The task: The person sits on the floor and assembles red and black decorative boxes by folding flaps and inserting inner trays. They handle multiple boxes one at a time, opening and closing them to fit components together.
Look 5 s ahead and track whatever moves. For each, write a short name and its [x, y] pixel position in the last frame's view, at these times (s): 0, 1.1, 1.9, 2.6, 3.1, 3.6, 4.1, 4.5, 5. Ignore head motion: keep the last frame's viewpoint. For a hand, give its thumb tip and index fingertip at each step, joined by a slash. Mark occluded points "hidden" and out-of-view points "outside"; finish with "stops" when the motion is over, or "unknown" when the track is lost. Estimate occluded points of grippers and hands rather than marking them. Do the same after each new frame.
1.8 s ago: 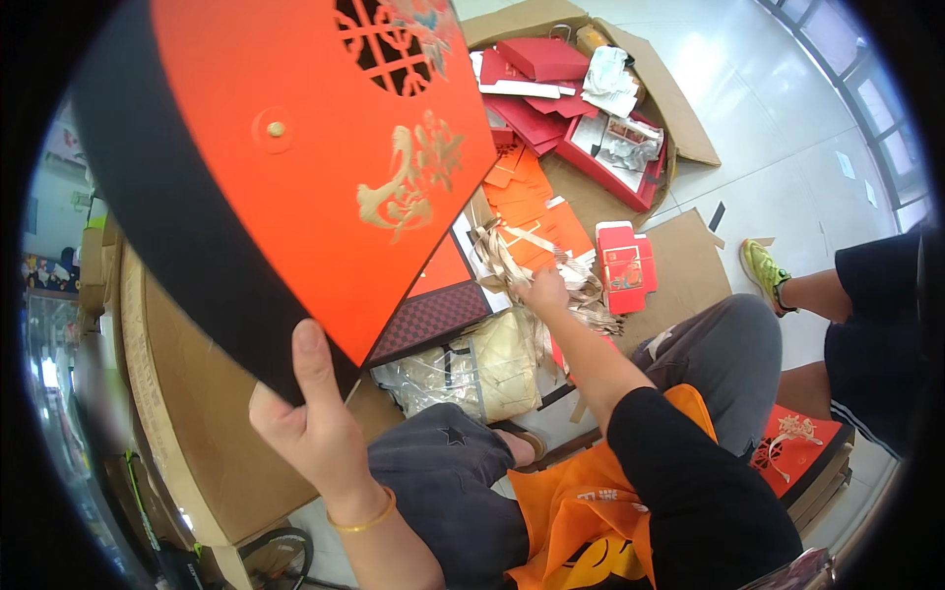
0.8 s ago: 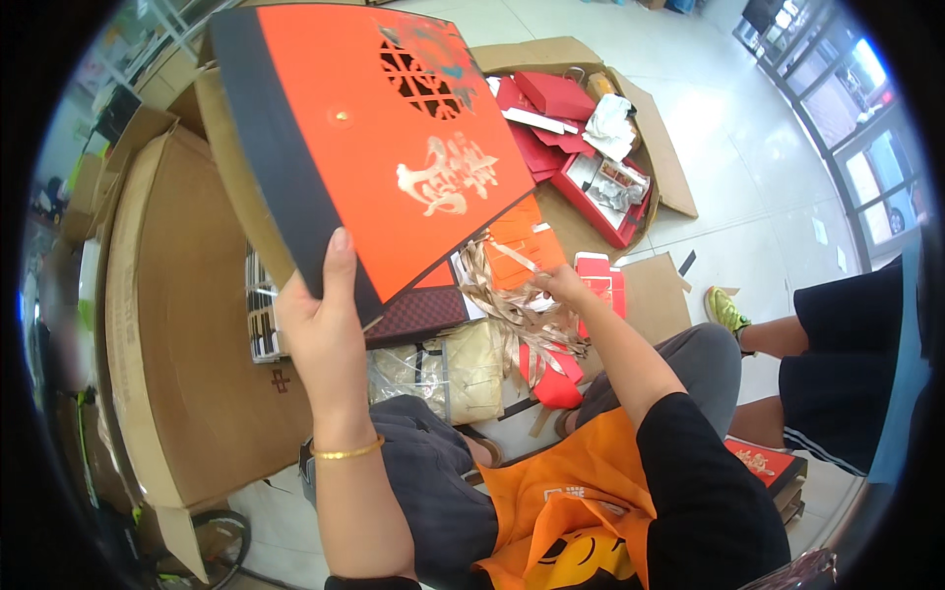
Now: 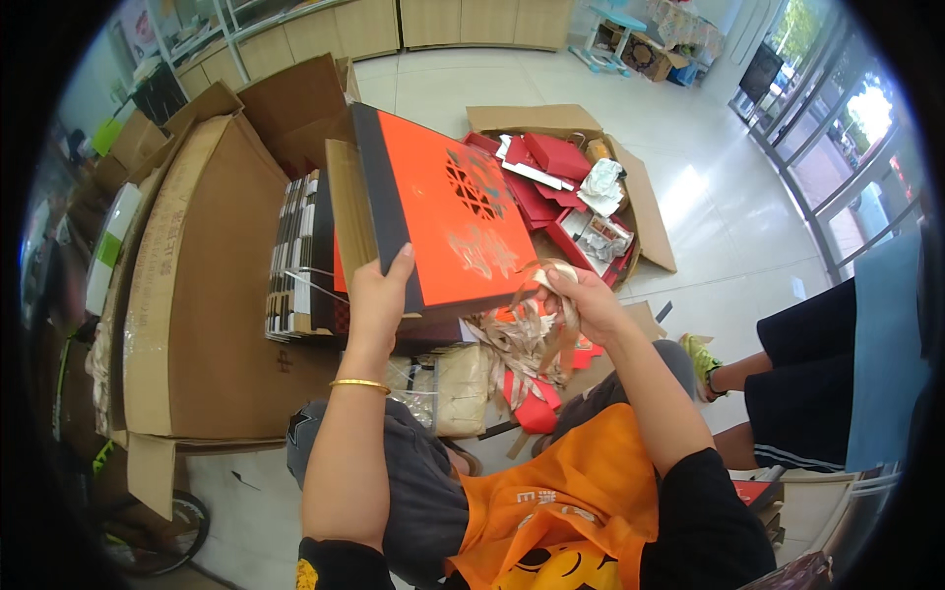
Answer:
orange and black gift box: [440, 218] [496, 287] [492, 291] [486, 312] [476, 300] [479, 301] [480, 295] [485, 294] [469, 310]
gold ribbon handle: [558, 295] [505, 303] [502, 309] [505, 339] [503, 332] [512, 331] stops
left hand: [408, 246]/[414, 252] [469, 331]/[463, 327] [475, 325]/[470, 328] [449, 335]/[430, 297] [450, 305]/[449, 311] [452, 296]/[454, 313] [444, 315]/[456, 321] [451, 318]/[462, 326] [450, 339]/[455, 341]
right hand: [549, 265]/[537, 277] [504, 310]/[497, 305] [512, 302]/[502, 295] [489, 334]/[489, 336] [476, 327]/[473, 327] [476, 325]/[477, 325] [480, 333]/[483, 327] [480, 332]/[482, 329] [472, 340]/[477, 337]

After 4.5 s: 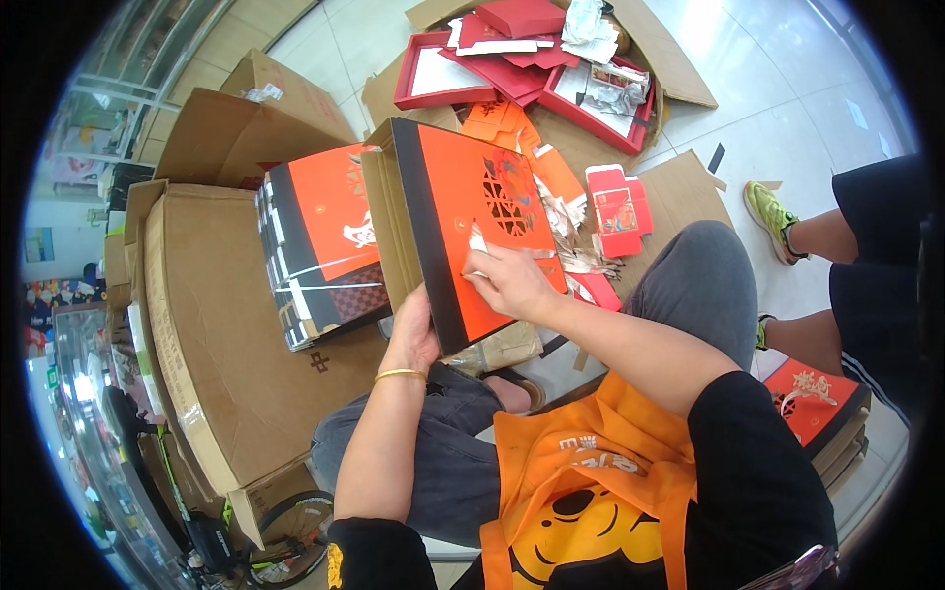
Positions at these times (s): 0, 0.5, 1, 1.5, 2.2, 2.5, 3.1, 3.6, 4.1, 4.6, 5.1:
orange and black gift box: [470, 224] [464, 244] [464, 246] [465, 254] [471, 250] [467, 258] [490, 257] [491, 261] [484, 282] [490, 298] [491, 295]
gold ribbon handle: [506, 257] [511, 252] [525, 259] [494, 287] [524, 208] [520, 241] [533, 296] [532, 297] [539, 311] [544, 310] [543, 304]
left hand: [438, 269]/[458, 268] [451, 286]/[461, 283] [463, 285]/[460, 279] [444, 243]/[437, 232] [437, 244]/[435, 236] [416, 232]/[425, 226] [458, 242]/[462, 233] [461, 242]/[471, 237] [462, 253]/[466, 243] [464, 251]/[458, 252] [468, 256]/[467, 250]
right hand: [472, 275]/[473, 271] [470, 285]/[475, 279] [468, 284]/[479, 293] [488, 285]/[502, 283] [632, 75]/[595, 59] [542, 133]/[526, 129] [487, 227]/[488, 227] [488, 222]/[489, 225] [483, 248]/[484, 242] [480, 255]/[488, 270] [495, 238]/[498, 241]

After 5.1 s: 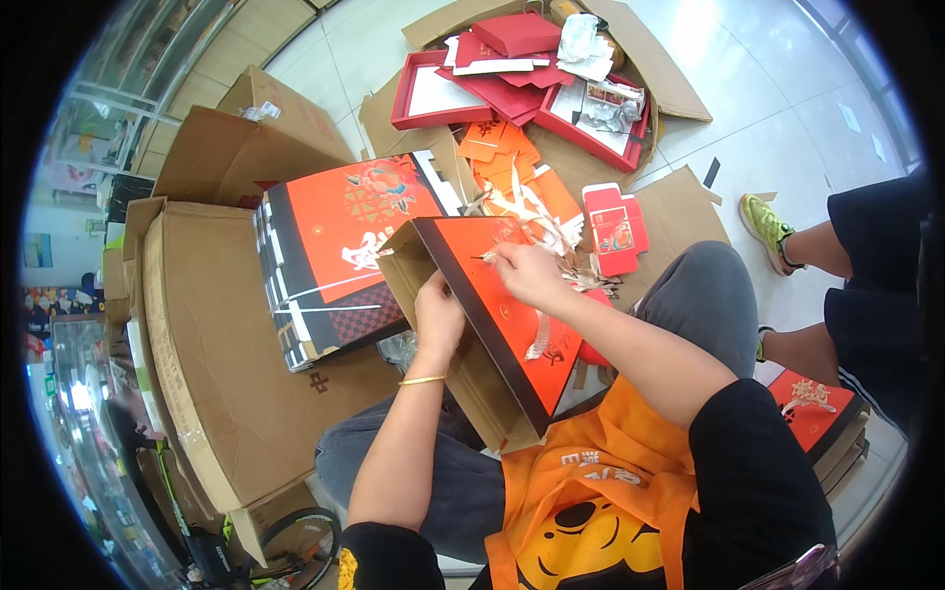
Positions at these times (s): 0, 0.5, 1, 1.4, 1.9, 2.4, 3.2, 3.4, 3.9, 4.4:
orange and black gift box: [490, 317] [492, 317] [493, 316] [490, 318] [497, 311] [481, 287] [465, 220] [473, 236] [484, 235] [484, 235]
gold ribbon handle: [542, 324] [543, 321] [543, 322] [536, 323] [546, 315] [509, 246] hidden hidden hidden hidden
left hand: [468, 278]/[466, 273] [462, 274]/[467, 273] [466, 281]/[473, 277] [456, 280]/[453, 272] [425, 288]/[444, 266] [389, 298]/[409, 280] [422, 254]/[428, 254] [429, 264]/[434, 264] [441, 264]/[448, 267] [439, 262]/[451, 268]
right hand: [493, 260]/[497, 263] [489, 268]/[487, 268] [482, 268]/[489, 266] [483, 274]/[494, 273] [500, 262]/[508, 263] [602, 113]/[623, 77] [472, 256]/[466, 264] [466, 282]/[464, 287] [471, 275]/[473, 276] [474, 283]/[479, 274]

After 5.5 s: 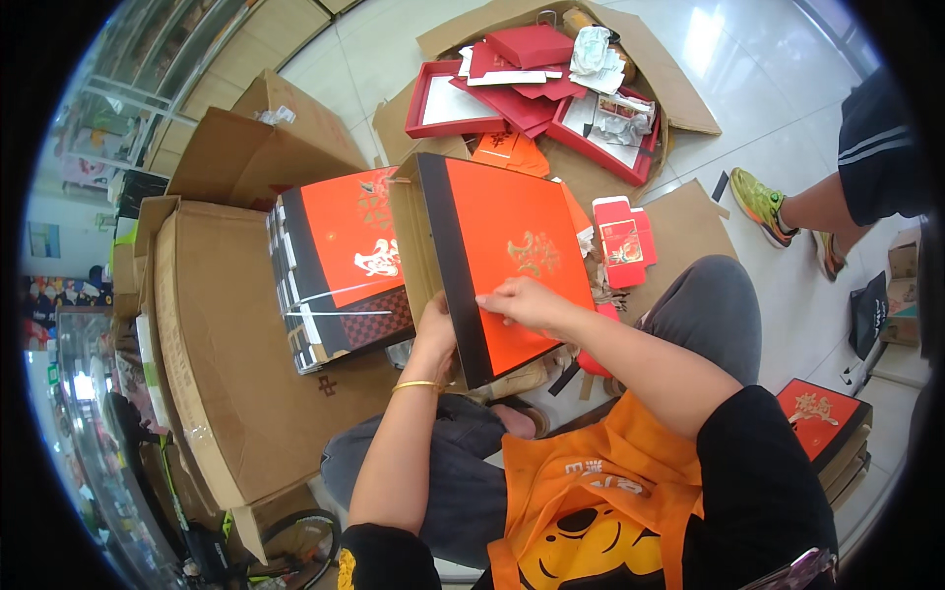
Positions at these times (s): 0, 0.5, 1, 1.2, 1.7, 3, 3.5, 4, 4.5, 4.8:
orange and black gift box: [498, 263] [503, 266] [514, 272] [501, 281] [500, 276] [505, 289] [515, 303] [499, 315] [842, 460] hidden
gold ribbon handle: [499, 304] [502, 309] [566, 223] [552, 235] [548, 330] [549, 330] [559, 323] [542, 297] hidden hidden
orange and black gift box with white flaps: [350, 243] [350, 243] [350, 243] [350, 243] [350, 243] [350, 243] [350, 243] [350, 243] [378, 243] [394, 236]
left hand: [475, 296]/[471, 293] [461, 236]/[468, 239] [465, 221]/[464, 233] [451, 229]/[441, 253] [461, 245]/[463, 256] [478, 261]/[475, 260] [467, 265]/[461, 263] [438, 288]/[419, 298] [316, 233]/[318, 233] [359, 257]/[345, 265]
right hand: [482, 297]/[495, 312] [505, 285]/[519, 302] [651, 119]/[629, 102] [614, 133]/[596, 119] [496, 262]/[501, 271] [490, 263]/[496, 277] [509, 257]/[511, 269] [495, 391]/[527, 333] [710, 353]/[717, 308] [904, 407]/[900, 388]

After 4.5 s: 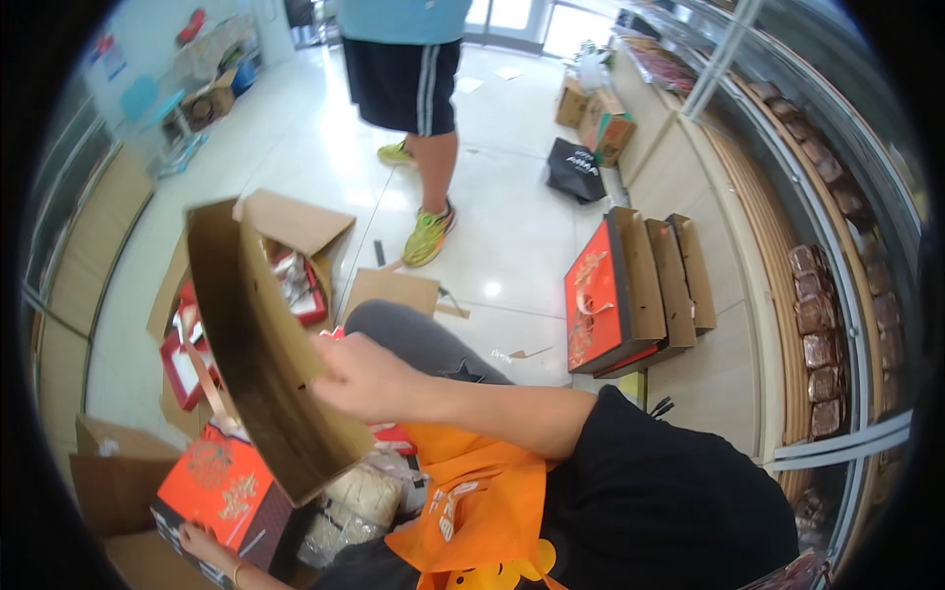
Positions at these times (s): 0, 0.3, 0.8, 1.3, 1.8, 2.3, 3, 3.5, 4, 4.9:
orange and black gift box: [273, 354] [921, 268] [584, 218] [569, 300] [450, 396] [450, 396] [465, 292] [493, 285] [524, 244] [577, 252]
gold ribbon handle: [207, 386] [363, 121] hidden hidden hidden hidden hidden hidden hidden hidden
gold ribbon handle: hidden hidden hidden hidden hidden hidden [486, 295] [501, 298] [515, 277] [544, 229]
orange and black gift box with white flaps: [222, 494] [230, 485] [232, 487] [222, 492] [209, 481] [211, 482] [217, 465] [220, 452] [220, 463] [222, 477]
left hand: [184, 512]/[187, 513] [223, 513]/[224, 527] [241, 521]/[242, 535] [232, 539]/[230, 542] [214, 512]/[208, 518] [221, 505]/[221, 513] [221, 516]/[209, 522] [208, 495]/[191, 501] [211, 500]/[195, 508] [213, 507]/[203, 515]
right hand: [324, 378]/[316, 354] [513, 195]/[492, 198] [609, 224]/[608, 221] [609, 259]/[610, 236] [427, 287]/[418, 247] [366, 283]/[374, 279] [442, 363]/[425, 347] [440, 352]/[442, 353] [505, 272]/[510, 272] [592, 269]/[592, 265]

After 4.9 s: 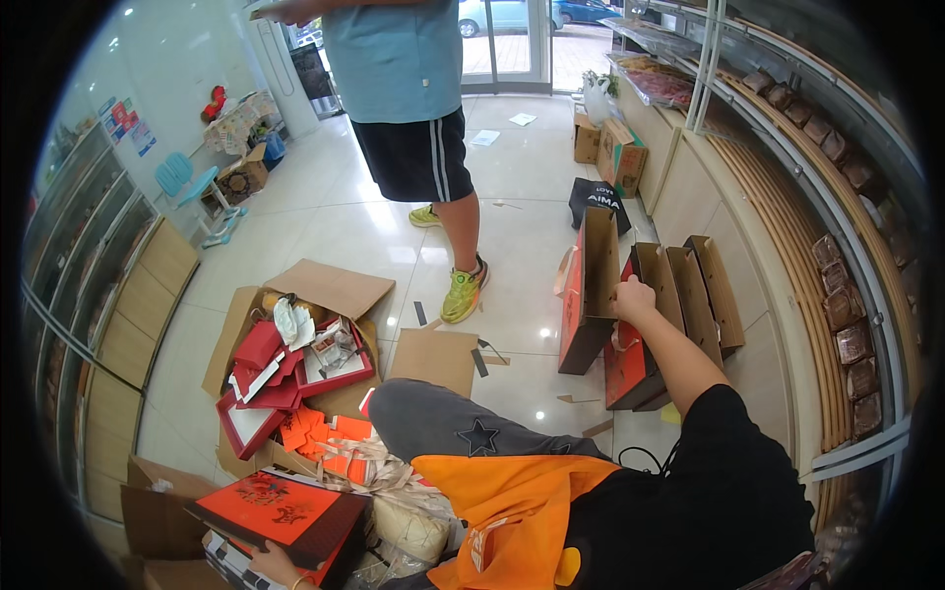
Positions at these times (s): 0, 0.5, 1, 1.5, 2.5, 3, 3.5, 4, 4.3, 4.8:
orange and black gift box: [591, 292] [563, 297] [545, 324] stops
orange and black gift box with white flaps: [273, 516] [278, 524] [259, 506] [296, 518] [252, 465] [274, 463] [262, 483] [238, 505] [286, 499] [258, 450]
left hand: [263, 543]/[253, 549] [275, 548]/[268, 556] [248, 552]/[247, 554] [251, 542]/[251, 541] [277, 493]/[200, 523] [266, 507]/[262, 498] [237, 553]/[233, 531] [205, 573]/[210, 553] [244, 548]/[255, 537] [245, 540]/[252, 513]
right hand: [613, 304]/[613, 300] [586, 290]/[588, 285] [355, 439]/[340, 429] [274, 533]/[242, 515] [207, 462]/[206, 432] [213, 377]/[204, 318] [289, 384]/[294, 332] [322, 375]/[269, 357] [339, 389]/[277, 403] [332, 413]/[328, 398]

